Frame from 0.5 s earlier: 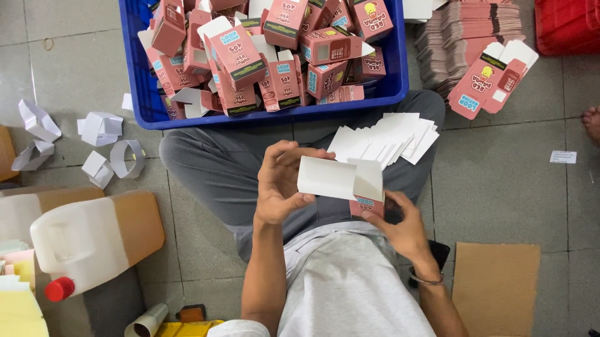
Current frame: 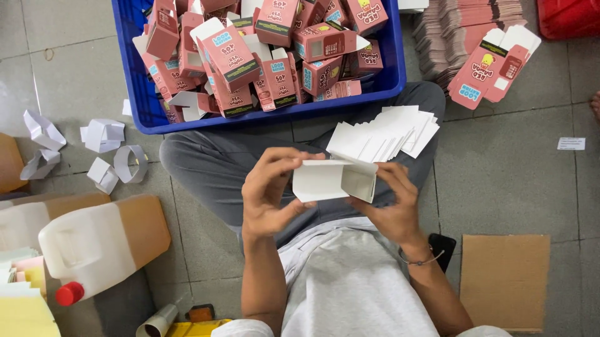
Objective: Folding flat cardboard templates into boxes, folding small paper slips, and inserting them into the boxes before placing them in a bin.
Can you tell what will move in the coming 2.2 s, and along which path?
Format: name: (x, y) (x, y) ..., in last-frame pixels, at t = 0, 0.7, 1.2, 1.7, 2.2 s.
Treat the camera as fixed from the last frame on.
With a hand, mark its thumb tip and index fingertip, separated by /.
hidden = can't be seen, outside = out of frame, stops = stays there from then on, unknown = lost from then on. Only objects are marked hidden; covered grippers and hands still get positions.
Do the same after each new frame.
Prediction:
pink cardboard box: (360, 182) (362, 184) (363, 181) (355, 170) (256, 34)
folded white paper slip: (320, 181) (360, 187) (360, 182) (358, 171) hidden
left hand: (315, 200)/(303, 161) (367, 208)/(361, 172) (369, 220)/(366, 190) (340, 205)/(330, 151) (264, 69)/(235, 42)
right hand: (346, 197)/(364, 172) (344, 191)/(365, 166) (350, 190)/(369, 166) (340, 204)/(354, 176) (357, 189)/(371, 155)

